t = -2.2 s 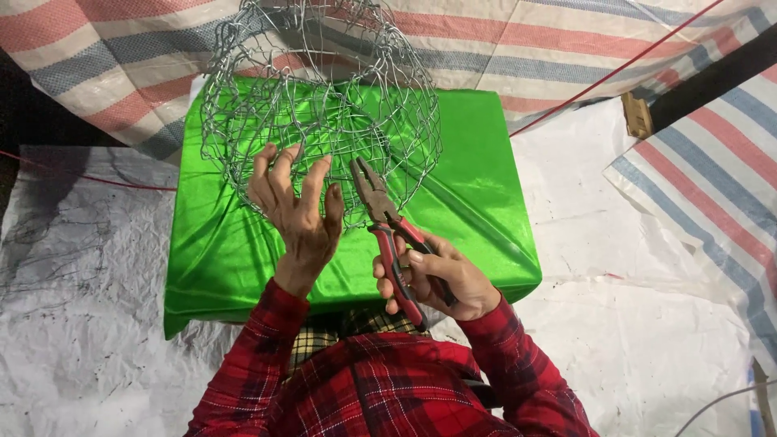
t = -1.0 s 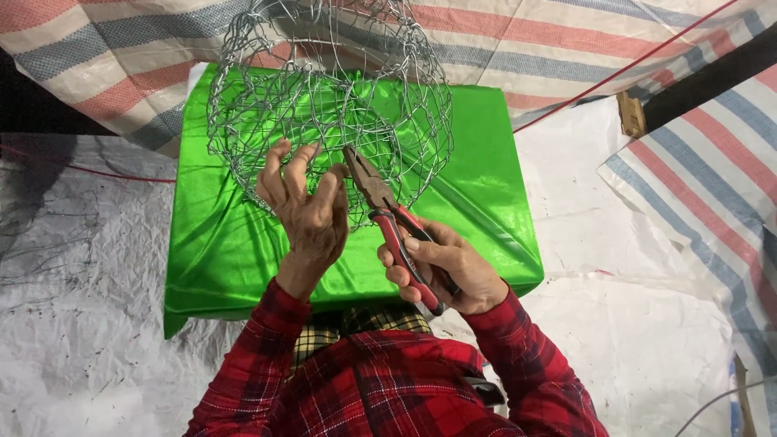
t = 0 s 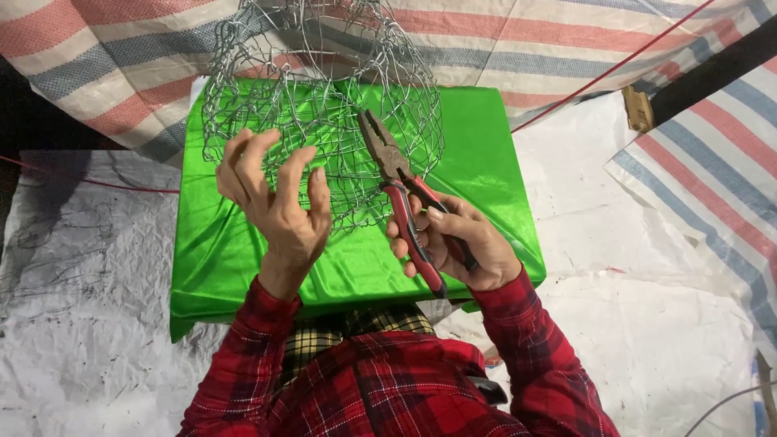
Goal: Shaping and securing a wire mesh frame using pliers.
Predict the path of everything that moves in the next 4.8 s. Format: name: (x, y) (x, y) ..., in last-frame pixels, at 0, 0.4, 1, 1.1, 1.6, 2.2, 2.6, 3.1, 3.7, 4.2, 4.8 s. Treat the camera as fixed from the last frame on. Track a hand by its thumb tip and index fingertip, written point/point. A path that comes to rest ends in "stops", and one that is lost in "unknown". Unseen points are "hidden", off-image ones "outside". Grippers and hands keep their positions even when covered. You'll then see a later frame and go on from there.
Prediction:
red-handled pliers: (401, 182) (396, 169) (399, 173) (398, 173) (397, 168) (396, 169) (396, 181) (399, 203) (363, 211) stops
left hand: (318, 167)/(314, 147) (355, 142)/(341, 125) (345, 133)/(337, 139) (345, 133)/(339, 137) (345, 133)/(338, 135) (340, 133)/(334, 139) (333, 132)/(332, 132) (293, 148)/(285, 140) (297, 169)/(290, 168) (298, 170)/(293, 164) (314, 167)/(296, 165)
right hand: (436, 210)/(415, 211) (432, 200)/(412, 189) (439, 203)/(415, 196) (438, 203)/(417, 197) (431, 196)/(401, 185) (421, 199)/(399, 180) (428, 209)/(406, 200) (432, 234)/(414, 227) (397, 235)/(374, 232) (404, 238)/(386, 236) (405, 234)/(379, 228)

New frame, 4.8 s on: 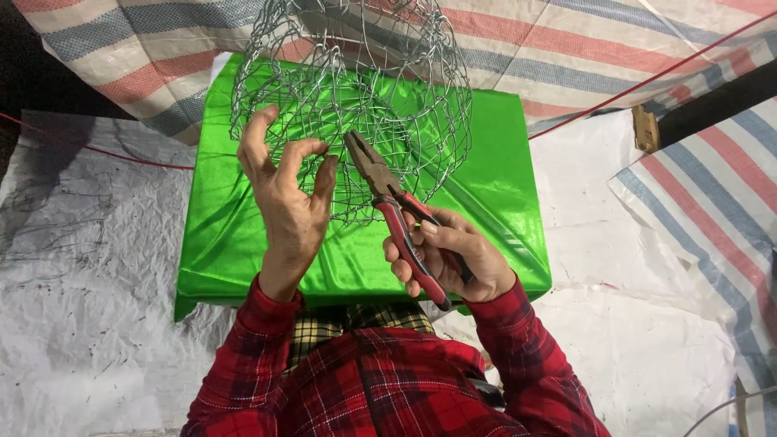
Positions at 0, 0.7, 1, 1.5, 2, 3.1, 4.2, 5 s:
red-handled pliers: (391, 200) (393, 197) (405, 195) (418, 188) (419, 182) (441, 195) (419, 182) (412, 187)
wire mesh basket frame: (351, 100) (359, 98) (362, 100) (366, 102) (366, 104) (365, 102) (357, 99) (365, 96)
left hand: (342, 154)/(324, 149) (345, 151)/(323, 148) (369, 163)/(350, 158) (358, 157)/(359, 158) (365, 158)/(358, 164) stops
right hand: (426, 230)/(400, 221) (420, 228)/(393, 212) (433, 230)/(412, 216) (447, 216)/(429, 212) (444, 205)/(428, 202) (465, 219)/(447, 218) (423, 219)/(436, 209) (404, 214)/(423, 183)

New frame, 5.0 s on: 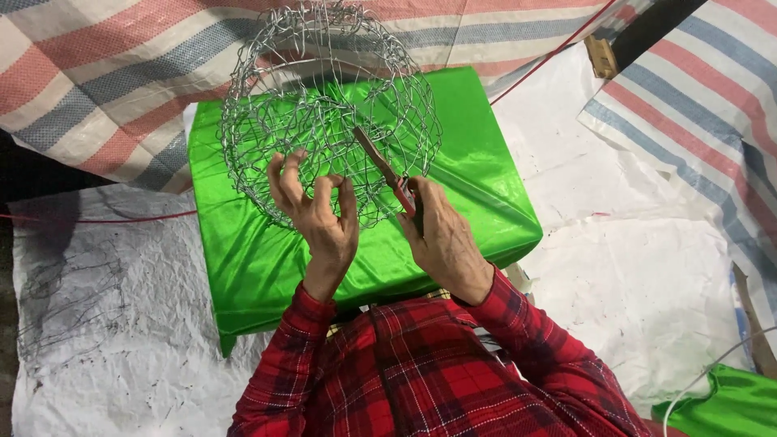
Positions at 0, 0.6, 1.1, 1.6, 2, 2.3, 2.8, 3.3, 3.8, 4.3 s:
red-handled pliers: (398, 187) (400, 184) (395, 187) (395, 190) (403, 197) (391, 222) (385, 223) (378, 221) (378, 222) (367, 215)
wire mesh basket frame: (331, 117) (331, 116) (325, 119) (321, 119) (319, 121) (318, 120) (322, 120) (320, 124) stops
left hand: (349, 175)/(343, 184) (347, 177)/(344, 186) (346, 179)/(342, 188) (347, 180)/(341, 189) (342, 183)/(337, 194) (336, 182)/(334, 187) (331, 186)/(334, 182) (330, 184)/(332, 188) stops
right hand: (398, 214)/(407, 181) (399, 214)/(410, 174) (400, 220)/(406, 172) (392, 223)/(398, 180) (409, 227)/(414, 195) (398, 248)/(395, 236) (417, 238)/(399, 242) (407, 229)/(394, 237) (408, 232)/(392, 241) (397, 226)/(380, 233)

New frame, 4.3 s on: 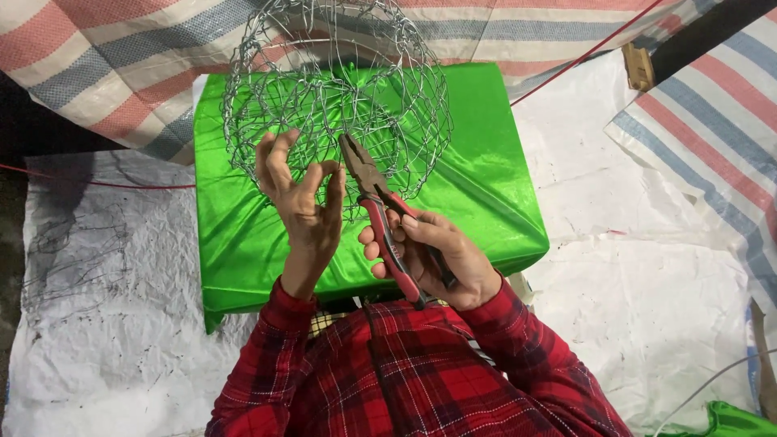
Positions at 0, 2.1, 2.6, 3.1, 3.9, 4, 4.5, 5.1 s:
red-handled pliers: (378, 200) (492, 179) (473, 192) (457, 196) (342, 226) (343, 222) (343, 223) (337, 219)
wire mesh basket frame: (338, 106) (296, 106) (296, 106) (296, 106) (296, 106) (296, 106) (303, 107) (305, 113)
left hand: (344, 163)/(339, 171) (576, 370)/(598, 370) unknown
right hand: (407, 215)/(389, 221) (516, 205)/(486, 196) (497, 218)/(488, 219) (482, 223)/(471, 222) (370, 245)/(355, 246) (372, 239)/(358, 241) (375, 241)/(358, 244) (368, 227)/(358, 238)

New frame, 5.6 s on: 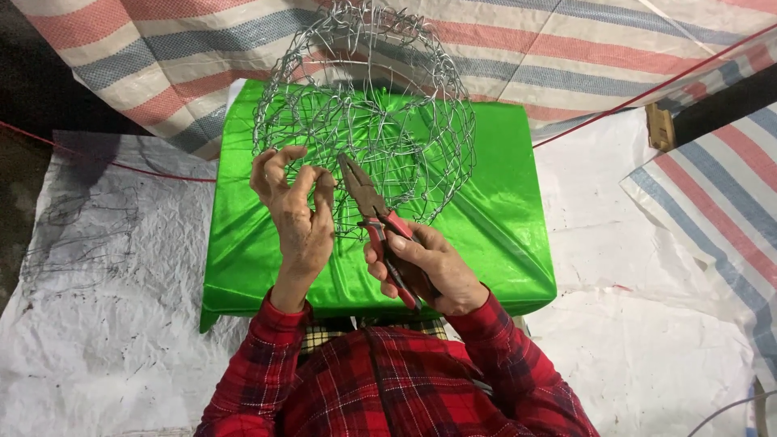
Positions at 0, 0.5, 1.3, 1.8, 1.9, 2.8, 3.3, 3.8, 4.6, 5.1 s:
red-handled pliers: (379, 220) (390, 237) (346, 235) (384, 258) (389, 259) (372, 241) (370, 242) (377, 262) (482, 200) (501, 168)
wire mesh basket frame: (364, 120) (363, 121) (360, 118) (364, 115) (360, 115) (365, 120) (367, 120) (362, 120) (360, 125) (382, 117)
left hand: (326, 167)/(330, 182) (286, 188)/(295, 187) (310, 183)/(312, 187) (310, 205)/(313, 198) (312, 207)/(313, 193) (334, 199)/(333, 203) (337, 199)/(336, 207) (327, 201)/(335, 196) (246, 171)/(226, 152) (264, 88)/(282, 80)
right hand: (394, 238)/(383, 240) (417, 256)/(401, 259) (369, 245)/(353, 254) (394, 271)/(382, 275) (400, 268)/(387, 271) (393, 253)/(381, 259) (390, 257)/(379, 259) (397, 270)/(386, 277) (481, 223)/(472, 212) (490, 185)/(491, 174)

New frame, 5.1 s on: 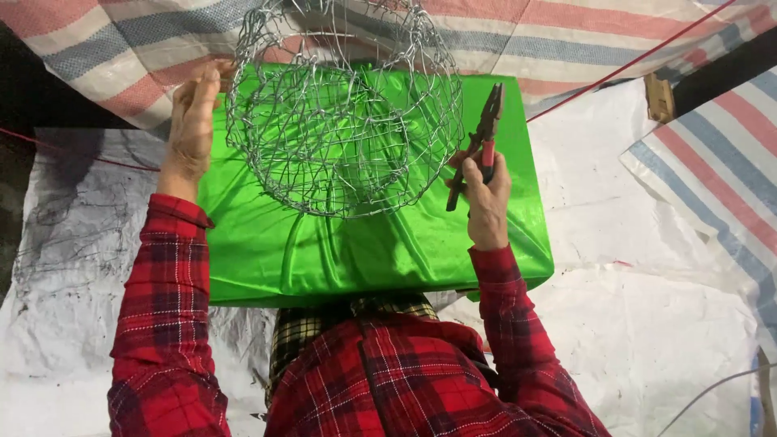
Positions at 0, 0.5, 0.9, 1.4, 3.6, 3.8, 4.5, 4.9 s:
red-handled pliers: (480, 143) (459, 153) (466, 153) (499, 138) hidden hidden (564, 83) (512, 151)
wire mesh basket frame: (345, 97) (340, 91) (350, 102) (362, 116) hidden (235, 150) (354, 87) (357, 94)
left hand: (212, 75)/(236, 65) (223, 33)/(222, 38) (248, 26)/(260, 50) (236, 29)/(245, 55) unknown
right hand: (469, 162)/(471, 150) (445, 165)/(452, 162) (452, 166)/(458, 159) (484, 155)/(486, 148) (409, 112)/(403, 92) (417, 85)/(417, 86) (541, 115)/(552, 92) (496, 188)/(504, 183)

